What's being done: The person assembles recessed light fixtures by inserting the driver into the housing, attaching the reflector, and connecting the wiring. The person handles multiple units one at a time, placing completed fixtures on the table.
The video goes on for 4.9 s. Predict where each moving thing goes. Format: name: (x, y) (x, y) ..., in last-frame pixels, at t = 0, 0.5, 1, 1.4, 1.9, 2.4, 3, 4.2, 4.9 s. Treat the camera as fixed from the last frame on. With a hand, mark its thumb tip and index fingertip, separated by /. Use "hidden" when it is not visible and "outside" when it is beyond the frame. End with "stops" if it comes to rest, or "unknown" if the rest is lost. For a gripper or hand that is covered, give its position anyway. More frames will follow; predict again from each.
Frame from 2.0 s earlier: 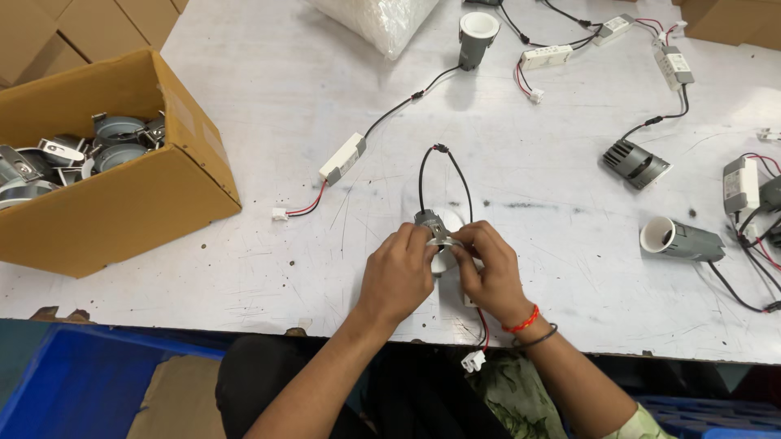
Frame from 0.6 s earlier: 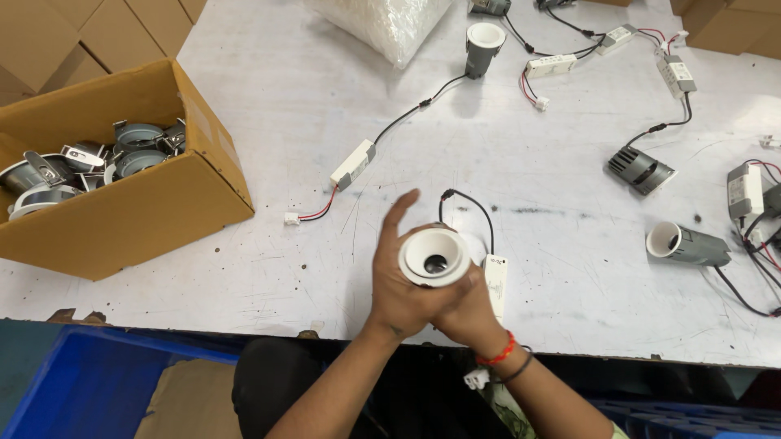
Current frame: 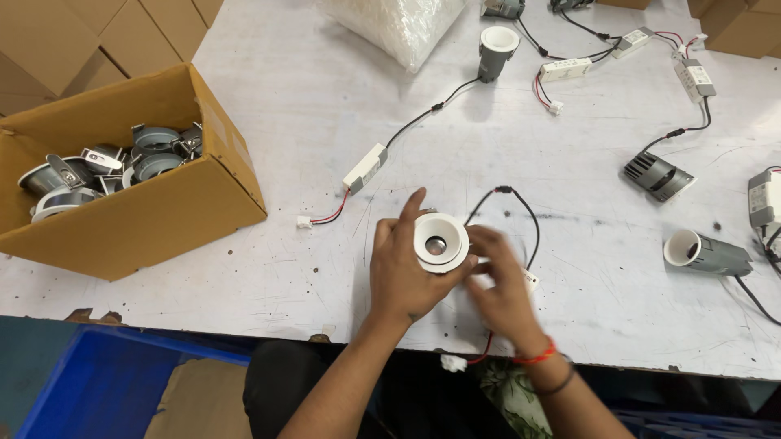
left hand: (474, 264)/(422, 189) (461, 273)/(439, 220) (440, 254)/(444, 236) (440, 246)/(443, 231) (439, 255)/(441, 228) (434, 257)/(436, 228) (434, 252)/(429, 246) (445, 269)/(439, 254) (425, 276)/(432, 259)
right hand: (459, 271)/(460, 231) (466, 251)/(468, 233) (465, 260)/(458, 244) (464, 252)/(460, 239) (465, 259)/(460, 230) (460, 264)/(460, 233) (460, 255)/(454, 243) (458, 267)/(444, 251) (459, 269)/(444, 258)

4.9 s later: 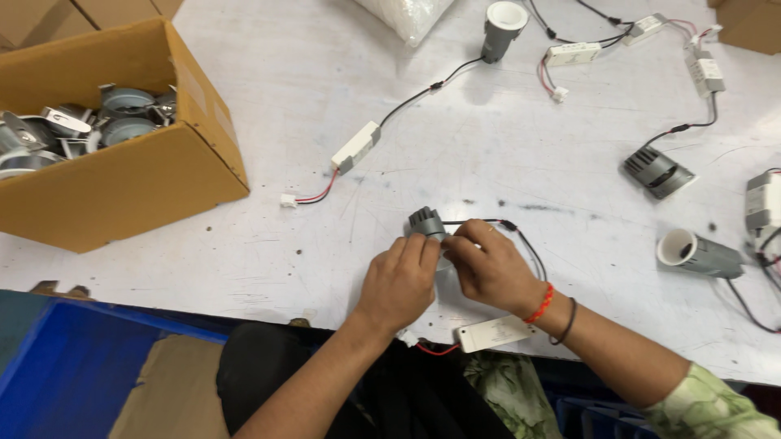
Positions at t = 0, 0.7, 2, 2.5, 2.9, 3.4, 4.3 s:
grey spotlight with white trim and wired driver: (431, 234) (450, 231) (460, 332) (467, 292) (458, 265) (439, 279) (433, 281)
left hand: (421, 262)/(430, 245) (455, 273)/(442, 203) (470, 366)/(456, 340) (488, 346)/(478, 265) (478, 303)/(448, 237) (436, 288)/(442, 273) (421, 283)/(418, 273)
right hand: (458, 256)/(443, 244) (479, 239)/(475, 228) (454, 322)/(473, 321) (531, 226)/(506, 244) (470, 262)/(462, 252) (460, 296)/(452, 273) (456, 294)/(455, 272)

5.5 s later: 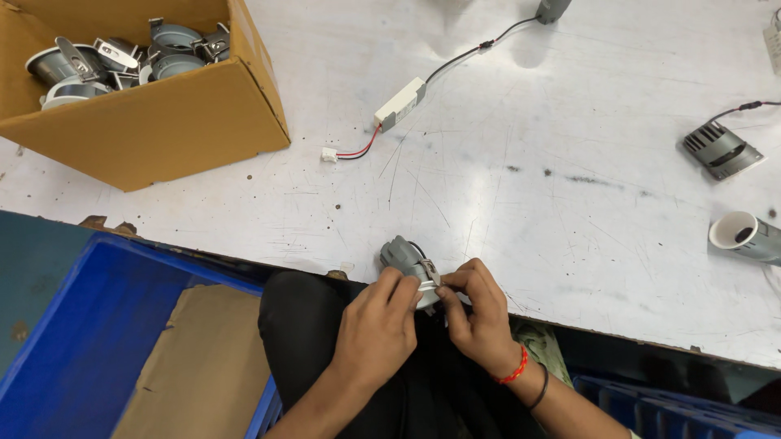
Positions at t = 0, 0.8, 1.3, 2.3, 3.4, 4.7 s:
grey spotlight with white trim and wired driver: (414, 272) (454, 253) (479, 286) (467, 302) (272, 221) outside
grey spotlight with white reflector and wired driver: (552, 9) (552, 9) (552, 9) (552, 9) (552, 9) outside
left hand: (416, 297)/(414, 289) (446, 283)/(445, 233) (487, 317)/(479, 260) (497, 339)/(459, 215) (172, 232)/(240, 130) outside
right hand: (442, 287)/(445, 281) (474, 259)/(475, 214) (511, 285)/(476, 259) (453, 358)/(444, 323) (484, 373)/(426, 327) (547, 3)/outside

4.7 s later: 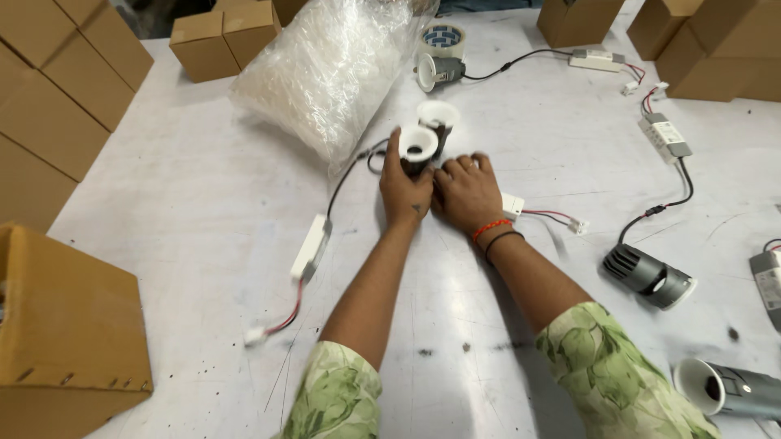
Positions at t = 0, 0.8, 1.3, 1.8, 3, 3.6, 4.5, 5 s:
grey spotlight with white reflector and wired driver: (730, 393) (730, 393) (730, 393) (730, 393) outside outside outside outside
white trim ring with spring clips: hidden hidden hidden hidden (260, 427) (259, 422) outside outside
open cardboard box of trim rings: (61, 329) outside outside stops
grey spotlight with white reflector and wired driver: (416, 151) (393, 168) stops
left hand: (434, 166)/(397, 130) (73, 386)/(40, 383) outside/(31, 322) (29, 398)/(47, 347) (230, 406)/(257, 393) (214, 401)/(263, 391) outside/(355, 418) (251, 426)/(251, 434)
right hand: (434, 190)/(439, 179) (417, 326)/(422, 317) (392, 400)/(397, 389) (396, 419)/(400, 412) outside (683, 412)/(677, 383) outside outside

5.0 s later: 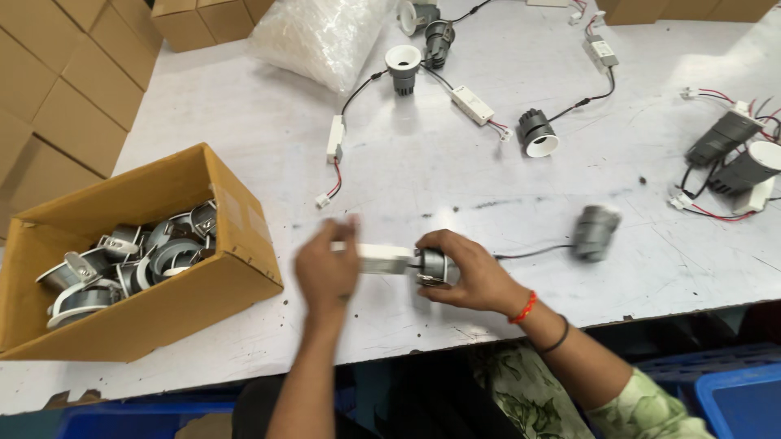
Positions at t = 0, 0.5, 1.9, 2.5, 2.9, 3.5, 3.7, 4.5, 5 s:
grey spotlight with white reflector and wired driver: (596, 233) (477, 264) (479, 265) (499, 294) (581, 265) (575, 249) (526, 273) (498, 259) (472, 279)
white trim ring with spring clips: (432, 267) (469, 267) (454, 258) (464, 269) (465, 286) (473, 290) (474, 299) (465, 285) (459, 289)
left hand: (351, 221)/(347, 235) (170, 225)/(183, 250) (432, 273)/(449, 231) (485, 314)/(471, 214) (497, 331)/(473, 228) (504, 335)/(460, 204) (509, 342)/(468, 208) (500, 324)/(454, 206) (493, 323)/(451, 204)
right hand: (424, 295)/(418, 247) (485, 291)/(464, 248) (480, 288)/(487, 248) (513, 328)/(511, 257) (594, 301)/(602, 222) (585, 278)/(595, 208) (537, 305)/(539, 243) (502, 298)/(496, 253) (494, 302)/(468, 295)

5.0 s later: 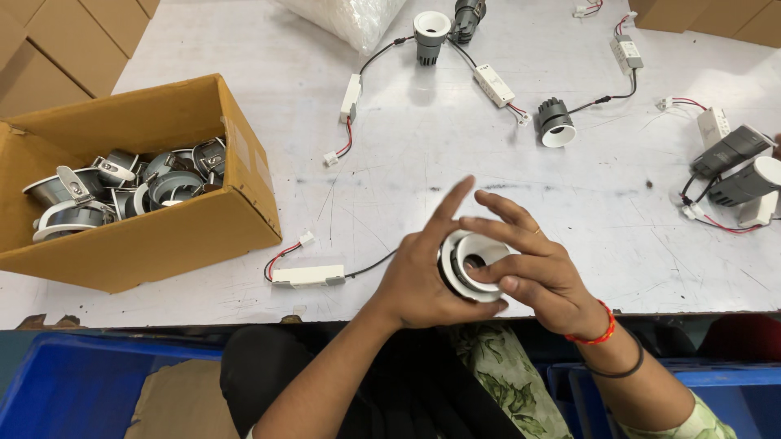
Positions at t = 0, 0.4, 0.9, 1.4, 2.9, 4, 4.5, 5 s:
grey spotlight with white reflector and wired driver: (476, 261) (454, 244) (341, 216) (437, 234) (412, 262) (377, 259) (408, 279) (407, 287)
white trim ring with spring clips: (466, 268) (454, 254) (324, 205) (437, 237) (412, 263) (377, 262) (406, 282) (406, 288)
left hand: (498, 305)/(466, 180) (488, 280)/(438, 181) (373, 218)/(317, 148) (474, 272)/(414, 163) (453, 281)/(391, 192) (423, 276)/(378, 208) (428, 328)/(382, 191) (432, 315)/(398, 219)
right hand: (504, 284)/(476, 275) (435, 288)/(438, 253) (424, 309)/(415, 301) (410, 268)/(419, 220) (399, 312)/(394, 282) (403, 334)/(391, 285) (395, 320)/(392, 278) (394, 336)/(393, 285)

